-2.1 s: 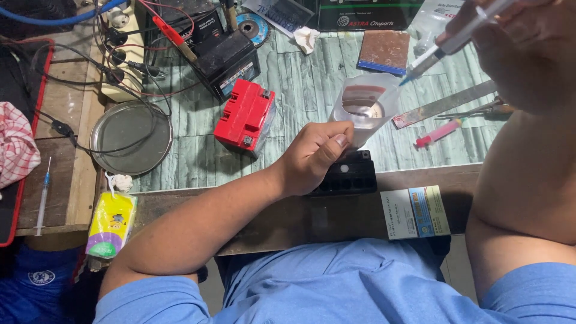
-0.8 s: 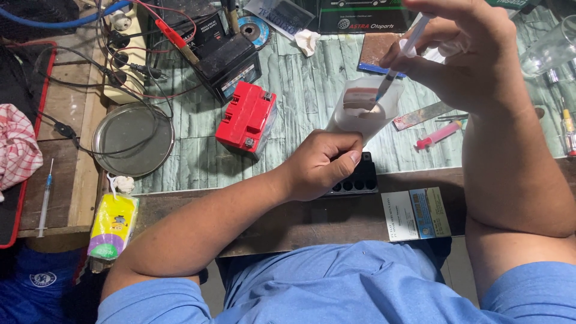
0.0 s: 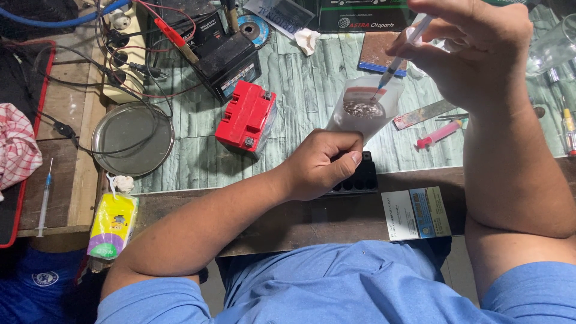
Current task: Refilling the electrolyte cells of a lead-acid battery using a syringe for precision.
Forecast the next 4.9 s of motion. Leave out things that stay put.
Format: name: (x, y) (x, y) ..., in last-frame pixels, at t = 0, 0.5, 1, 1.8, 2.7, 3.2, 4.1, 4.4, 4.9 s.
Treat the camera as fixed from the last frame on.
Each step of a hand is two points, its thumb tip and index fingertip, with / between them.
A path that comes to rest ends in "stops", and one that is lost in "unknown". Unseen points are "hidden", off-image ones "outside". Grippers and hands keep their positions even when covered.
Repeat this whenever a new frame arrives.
clear syringe with blue needle hub: (401, 54) (400, 56) (401, 56) (404, 54) (385, 172) hidden hidden (372, 175) (376, 170)
left hand: (360, 156)/(344, 168) (360, 158)/(345, 169) (360, 159)/(344, 168) (360, 157)/(345, 168) (355, 148)/(343, 162) (356, 149)/(344, 163) (358, 161)/(348, 166) (367, 176)/(371, 168) (372, 174)/(387, 173)
right hand: (389, 48)/(413, 7) (387, 47)/(406, 14) (387, 41)/(403, 22) (395, 37)/(410, 11) (410, 177)/(397, 170) (393, 181)/(379, 177) (388, 189)/(368, 187) (391, 187)/(372, 174) (390, 182)/(377, 173)

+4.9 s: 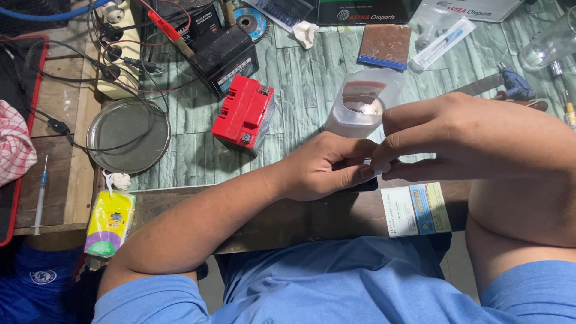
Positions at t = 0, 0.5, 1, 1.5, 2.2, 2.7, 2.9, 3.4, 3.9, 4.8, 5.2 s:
clear syringe with blue needle hub: (376, 167) (378, 167) (379, 166) (381, 166) (381, 167) (383, 166) (384, 166) (386, 165) (389, 167) (412, 129) (451, 33)
left hand: (372, 171)/(387, 170) (371, 172)/(386, 168) (374, 173)/(377, 171) (377, 174)/(385, 171) (377, 173)/(384, 170) (377, 172)/(385, 170) (377, 172)/(384, 171) (377, 172)/(385, 170) (380, 173)/(392, 168) (341, 141)/(329, 148) (331, 139)/(322, 149)
right hand: (391, 180)/(377, 170) (391, 181)/(371, 167) (392, 181)/(373, 163) (399, 174)/(388, 158) (403, 170)/(394, 153) (405, 170)/(390, 152) (404, 169)/(391, 154) (408, 167)/(391, 153) (409, 174)/(390, 158) (431, 134)/(410, 100) (448, 16)/(472, 4)

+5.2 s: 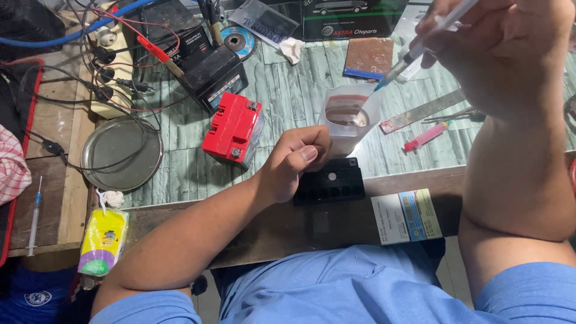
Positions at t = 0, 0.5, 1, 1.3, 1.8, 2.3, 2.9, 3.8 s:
clear syringe with blue needle hub: (423, 47) (388, 58) (378, 68) (376, 71) (373, 74) (372, 76) (408, 128) hidden
left hand: (315, 151)/(308, 160) (318, 155)/(311, 165) (321, 157)/(312, 167) (321, 159)/(313, 168) (324, 158)/(315, 168) (325, 159)/(315, 169) (333, 160)/(310, 166) (339, 165)/(312, 168)
right hand: (420, 32)/(439, 21) (378, 65)/(391, 16) (368, 74)/(371, 25) (367, 74)/(366, 34) (368, 75)/(362, 45) (368, 69)/(362, 51) (423, 126)/(405, 109) (380, 192)/(358, 183)

